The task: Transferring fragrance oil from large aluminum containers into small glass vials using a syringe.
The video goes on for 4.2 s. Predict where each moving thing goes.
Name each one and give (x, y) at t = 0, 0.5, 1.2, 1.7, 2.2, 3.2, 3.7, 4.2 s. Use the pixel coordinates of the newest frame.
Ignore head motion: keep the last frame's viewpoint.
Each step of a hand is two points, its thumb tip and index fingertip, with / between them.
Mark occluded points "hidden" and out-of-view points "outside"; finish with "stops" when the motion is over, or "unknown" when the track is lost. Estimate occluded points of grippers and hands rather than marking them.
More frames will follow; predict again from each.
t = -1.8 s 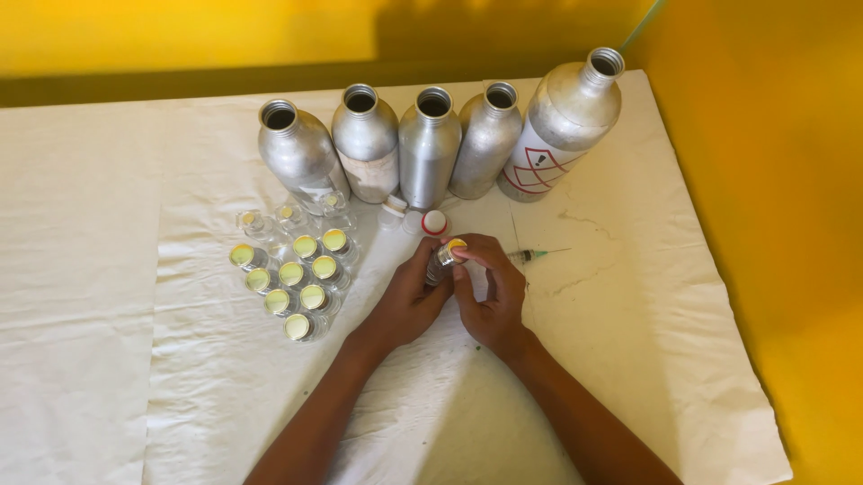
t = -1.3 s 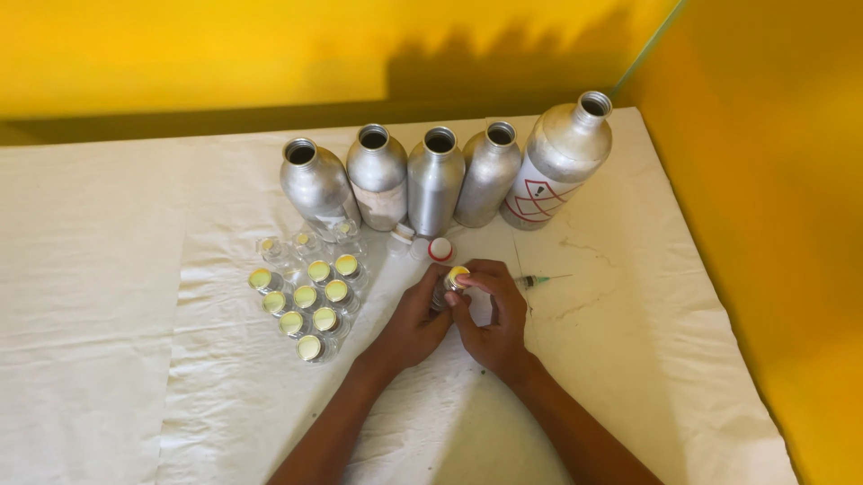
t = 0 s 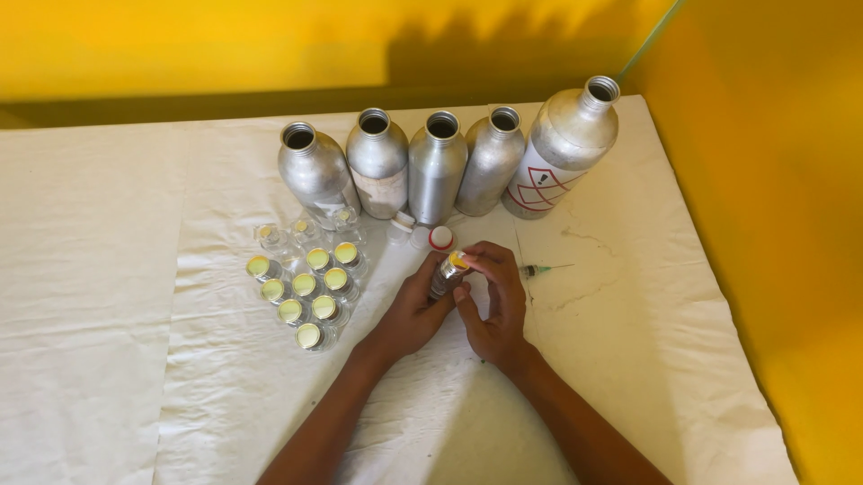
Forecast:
small clear glass vial: (442, 280) (442, 281) (443, 282) (444, 283) (441, 281) (443, 264) (412, 262) (413, 265)
gold cap with dip tube: (456, 263) (452, 263) (455, 265) (456, 267) (451, 264) (470, 252) (440, 265) (443, 264)
left hand: (465, 288)/(466, 273) (464, 288)/(467, 269) (460, 291)/(464, 274) (466, 290)/(469, 273) (460, 290)/(462, 273) (448, 274)/(453, 242) (417, 274)/(408, 241) (443, 279)/(400, 248)
right hand: (455, 283)/(459, 257) (457, 279)/(453, 257) (454, 282)/(449, 264) (449, 284)/(454, 265) (444, 283)/(448, 264) (460, 267)/(480, 235) (453, 263)/(451, 254) (461, 243)/(445, 271)

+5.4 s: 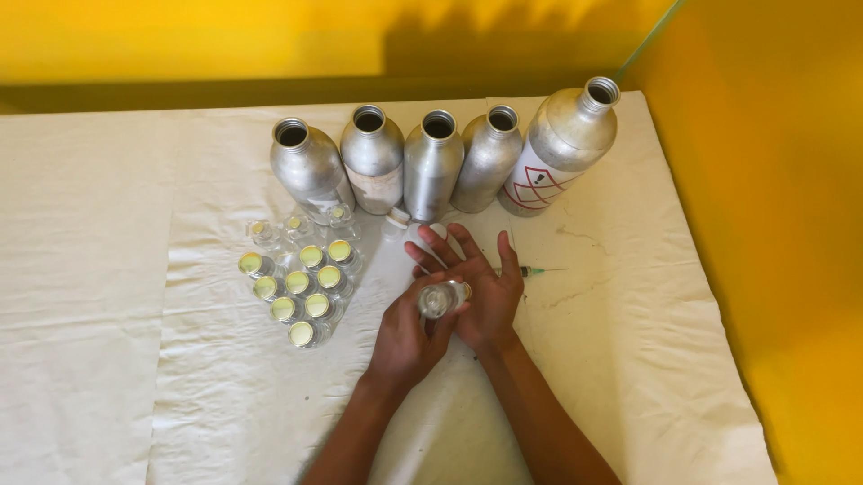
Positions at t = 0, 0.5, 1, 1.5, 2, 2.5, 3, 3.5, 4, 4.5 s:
small clear glass vial: (437, 299) (439, 310) (456, 291) (445, 296) (446, 298) (435, 309) (443, 308) (449, 304) (453, 296) (453, 298)
left hand: (469, 306)/(439, 274) (471, 308)/(445, 283) (477, 298)/(454, 276) (466, 305)/(450, 277) (470, 309)/(451, 279) (464, 312)/(446, 281) (467, 312)/(451, 283) stops

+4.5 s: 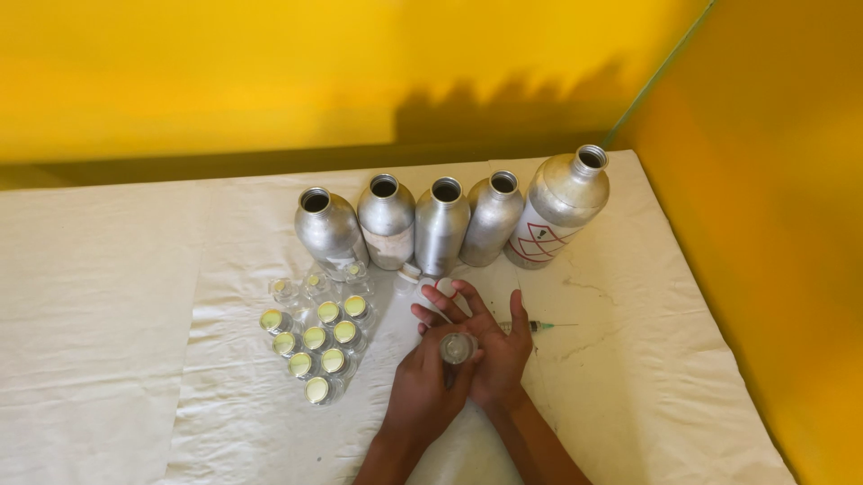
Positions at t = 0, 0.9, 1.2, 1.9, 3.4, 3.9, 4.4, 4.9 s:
small clear glass vial: (457, 349) (454, 352) (458, 357) (451, 362) (462, 335) (470, 331) (463, 336) (419, 411)
gold cap with dip tube: hidden hidden hidden (471, 347) hidden (453, 364) (458, 347) (398, 453)
left hand: (476, 360)/(461, 333) (471, 360)/(458, 333) (477, 364)/(466, 338) (478, 365)/(463, 336) (479, 356)/(461, 327) (477, 358)/(459, 320) (474, 349)/(460, 318) (459, 414)/(432, 371)

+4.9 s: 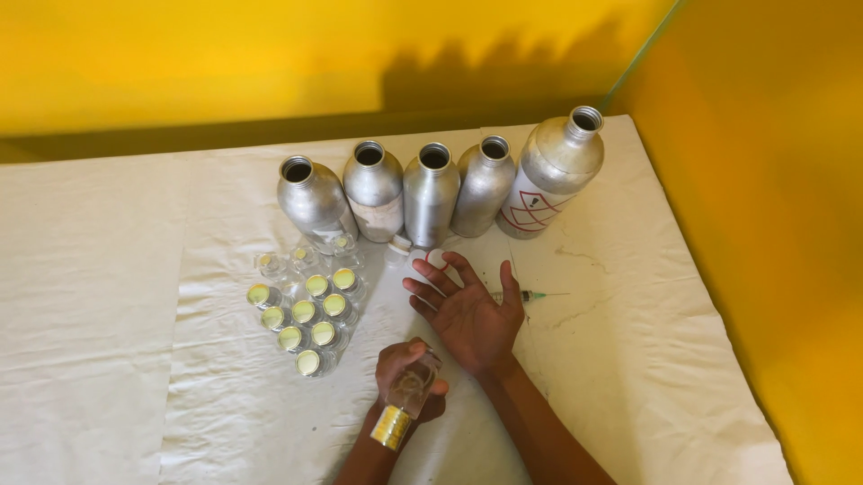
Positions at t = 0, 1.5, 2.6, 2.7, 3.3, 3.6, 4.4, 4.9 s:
small clear glass vial: (411, 387) (455, 319) (438, 339) (452, 318) (451, 329) (456, 314) (445, 328) (450, 316)
gold cap with dip tube: (391, 427) (447, 333) (410, 374) (445, 321) (430, 357) (447, 315) (427, 356) (442, 321)
left hand: (452, 389)/(423, 346) (471, 330)/(458, 295) (448, 368)/(426, 339) (469, 327)/(454, 297) (465, 343)/(448, 313) (467, 330)/(448, 303) (454, 351)/(437, 334) (463, 327)/(442, 302)

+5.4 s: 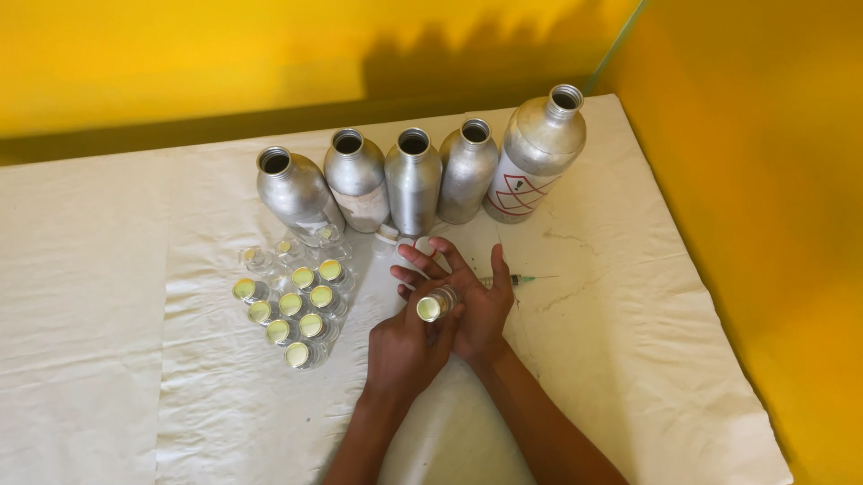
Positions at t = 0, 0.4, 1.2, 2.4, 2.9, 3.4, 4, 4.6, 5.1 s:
small clear glass vial: (441, 299) (442, 308) (441, 302) (273, 280) (286, 285) stops
gold cap with dip tube: (429, 309) (424, 327) (421, 302) (260, 271) (277, 275) (276, 282) (283, 280) stops
gold-capped glass vial: (306, 283) (306, 283) (306, 283) (306, 283) (306, 283) (306, 283) (306, 283) (306, 281) (297, 267)
left hand: (453, 313)/(438, 280) (456, 322)/(436, 289) (443, 306)/(415, 290) (271, 275)/(248, 257) (287, 287)/(271, 274) (285, 289)/(276, 284) (303, 295)/(292, 273) (319, 292)/(307, 280) (302, 288)/(284, 243)
right hand: (499, 247)/(435, 245) (492, 250)/(432, 244) (489, 247)/(429, 241) (485, 248)/(430, 245) stops

